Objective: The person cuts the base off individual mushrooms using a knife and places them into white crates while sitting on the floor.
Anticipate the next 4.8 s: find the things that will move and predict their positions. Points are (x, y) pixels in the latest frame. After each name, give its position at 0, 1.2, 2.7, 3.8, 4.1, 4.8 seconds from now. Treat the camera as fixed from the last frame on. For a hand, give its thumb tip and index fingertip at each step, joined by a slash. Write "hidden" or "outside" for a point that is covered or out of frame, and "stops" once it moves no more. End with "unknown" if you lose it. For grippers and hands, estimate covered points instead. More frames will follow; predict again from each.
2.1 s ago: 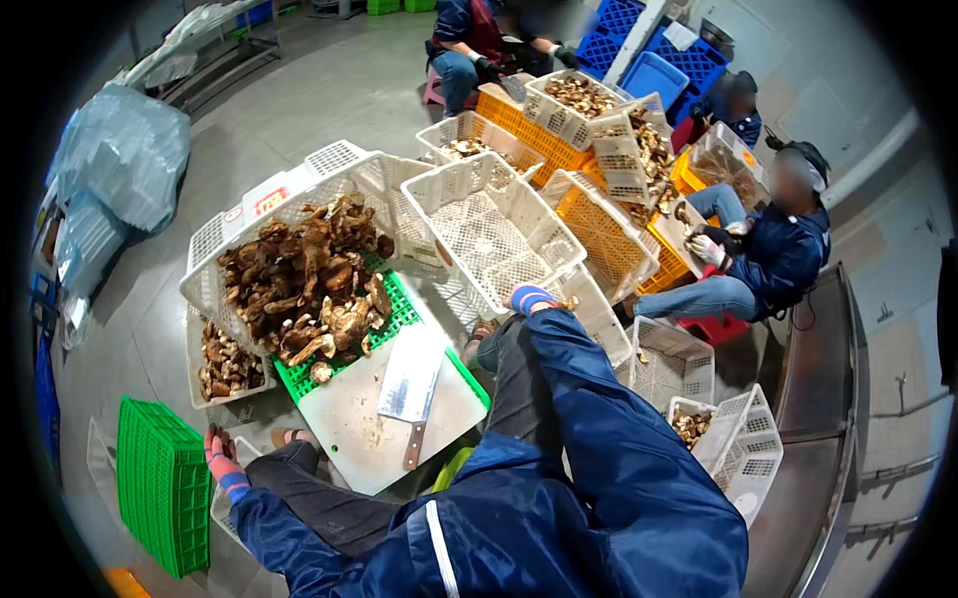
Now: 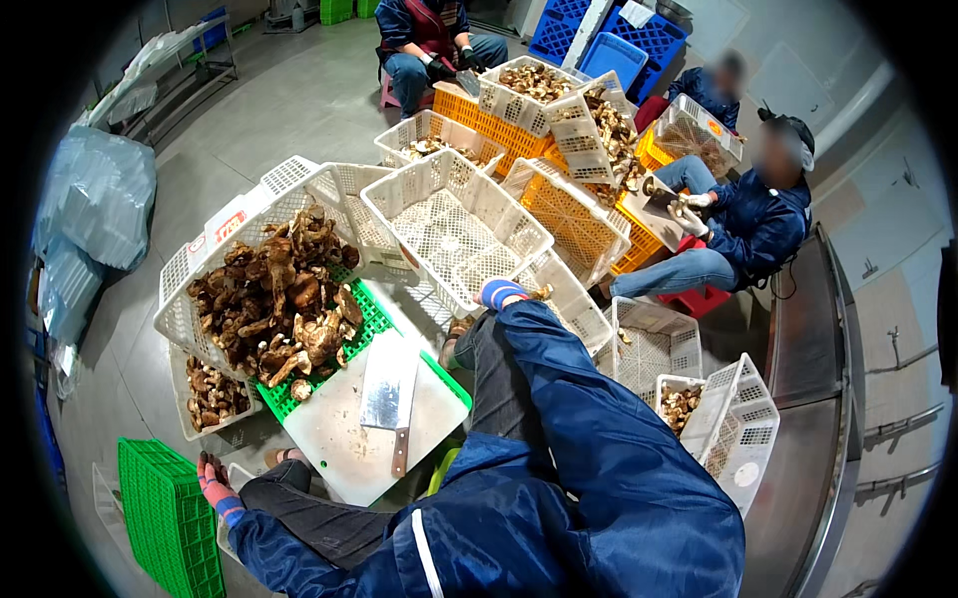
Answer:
right hand: (473, 298)/(485, 293) (476, 298)/(488, 294) (476, 299)/(489, 294) (478, 294)/(489, 291) (494, 283)/(501, 280) (532, 287)/(538, 283)

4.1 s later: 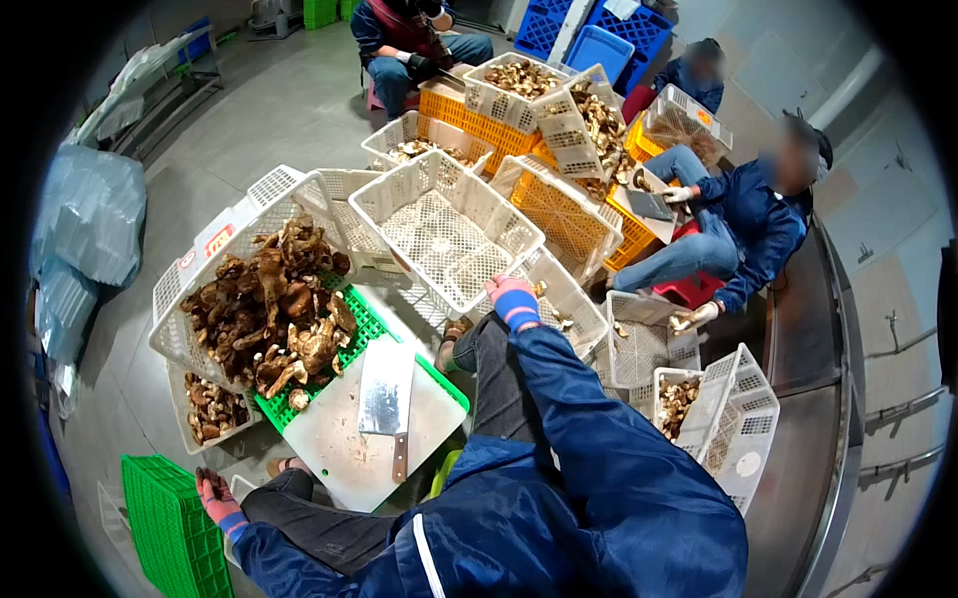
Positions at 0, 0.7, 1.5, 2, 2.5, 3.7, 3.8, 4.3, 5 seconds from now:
cleaver with wooden handle: (386, 398) (386, 398) (386, 398) (386, 398) (386, 398) (405, 389) stops
brown mushroom with slender stem: (289, 377) (289, 377) (289, 377) (289, 377) (289, 377) (294, 378) (297, 377) (313, 399) (372, 433)
left hand: (202, 482)/(195, 470) (194, 480)/(190, 473) (189, 477)/(194, 475) (192, 481)/(193, 471) (322, 455)/(313, 447) (274, 386)/(276, 389) (280, 380)/(280, 383) (288, 382)/(289, 381) (373, 443)/(362, 438)
right hand: (486, 284)/(493, 280) (524, 286)/(531, 281) (517, 287)/(520, 285) (523, 286)/(526, 284) (475, 301)/(476, 292) (420, 410)/(421, 415) (420, 409)/(422, 414) (417, 406)/(418, 411) (415, 404)/(415, 408)

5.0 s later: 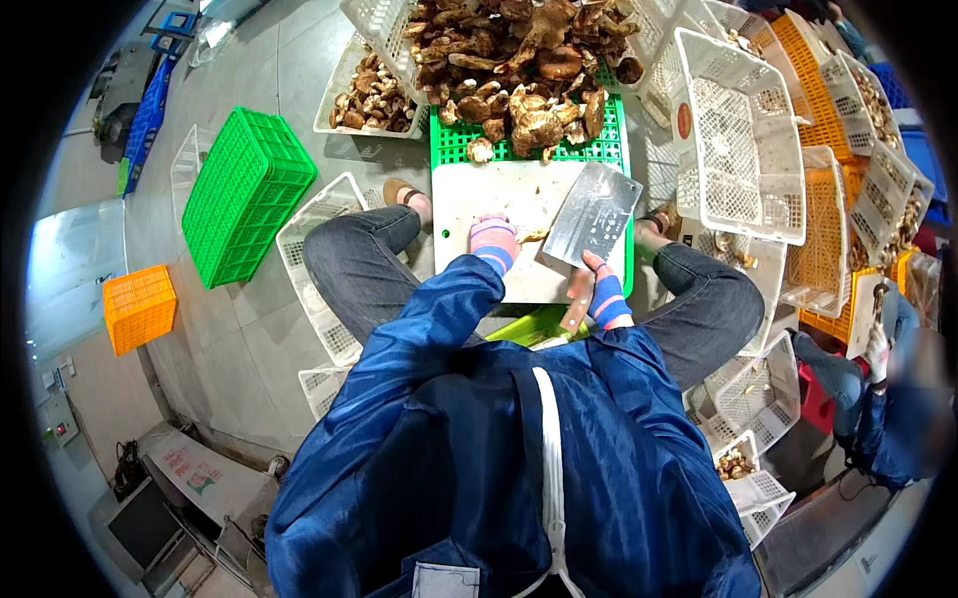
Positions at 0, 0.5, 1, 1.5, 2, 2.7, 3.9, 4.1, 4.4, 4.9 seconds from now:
cleaver with wooden handle: (591, 226) (586, 206) (533, 233) (512, 214) (546, 225) (528, 244) (521, 229) (503, 251) (514, 249) (495, 243)
brown mushroom with slender stem: (519, 235) (496, 231) (496, 235) (496, 239) (502, 225) (498, 229) (499, 226) (501, 235) (508, 232) (499, 237)
left hand: (516, 247)/(509, 232) (490, 240)/(472, 216) (492, 239)/(474, 219) (492, 238)/(476, 216) (482, 233)/(479, 208) (490, 238)/(474, 234) (482, 236)/(476, 232) (483, 235)/(483, 234) (488, 234)/(488, 233) (489, 237)/(480, 239)
right hand: (589, 253)/(586, 255) (584, 260)/(601, 253) (576, 268)/(581, 262) (548, 243)/(558, 244) (555, 266)/(569, 266) (556, 300)/(568, 300) (543, 277)/(557, 281) (537, 298)/(548, 294) (539, 298)/(549, 294) (522, 271)/(530, 270)

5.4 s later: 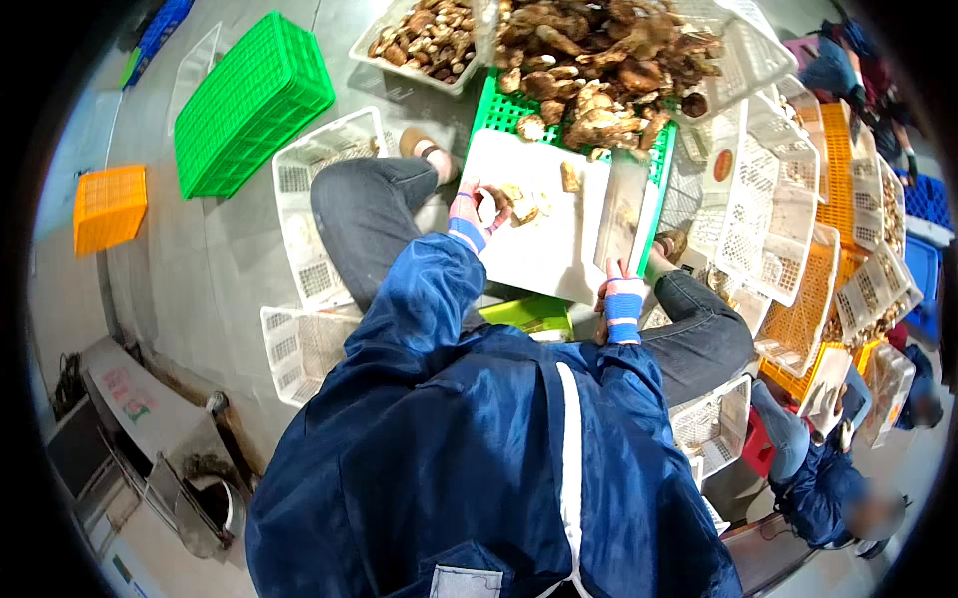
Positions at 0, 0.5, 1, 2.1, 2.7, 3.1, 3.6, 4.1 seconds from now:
cleaver with wooden handle: (620, 221) (636, 241) (635, 238) (645, 232) (636, 235) stops
brown mushroom with slender stem: (513, 203) hidden hidden (512, 203) (512, 203) (512, 203) (562, 187) (576, 197)
cut mushroom stem piece: (570, 178) (570, 178) (570, 178) (570, 178) (570, 178) (570, 178) (582, 196) (604, 199)
left hand: (479, 179)/(489, 186) (546, 186)/(541, 182) (571, 174)/(552, 168) (585, 200)/(576, 197) (321, 204)/(320, 208) (487, 153)/(459, 141) (559, 201)/(556, 181) (573, 209)/(578, 188)
right hand: (607, 260)/(609, 259) (621, 267)/(615, 271) (620, 267)/(614, 268) (635, 261)/(628, 272) (634, 262)/(628, 269) (629, 264)/(623, 265) (622, 264)/(615, 266) (620, 263)/(614, 264)

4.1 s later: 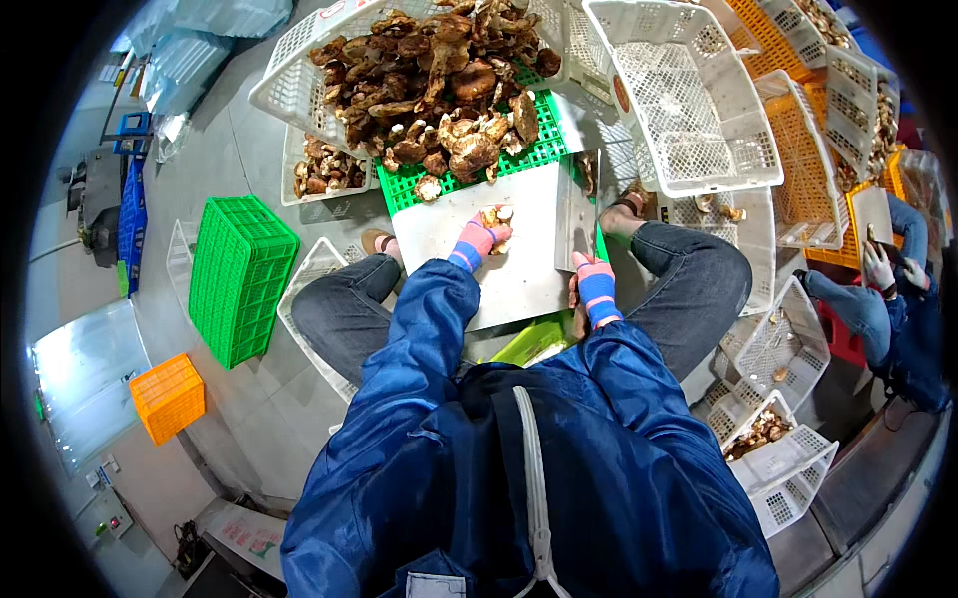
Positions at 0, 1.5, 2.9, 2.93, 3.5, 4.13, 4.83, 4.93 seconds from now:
cleaver with wooden handle: (578, 220) (573, 196) (585, 210) (583, 210) (582, 212) (581, 211) (514, 225) (503, 233)
brown mushroom with slender stem: (495, 223) (767, 275) hidden hidden hidden hidden hidden hidden
large brown mushroom with wide cap: (473, 147) (473, 147) (457, 273) (458, 273) (470, 285) (472, 264) stops
left hand: (504, 232)/(501, 210) (627, 233)/(631, 230) (439, 251)/(452, 225) (442, 251)/(452, 225) (443, 257)/(463, 243) (478, 280)/(474, 253) (470, 253)/(452, 247) (472, 262)/(447, 258)
right hand: (576, 252)/(575, 256) (555, 252)/(556, 264) (576, 242)/(573, 255) (576, 242)/(573, 255) (576, 243)/(573, 253) (575, 243)/(572, 254) (536, 281)/(545, 282) (524, 286)/(537, 285)

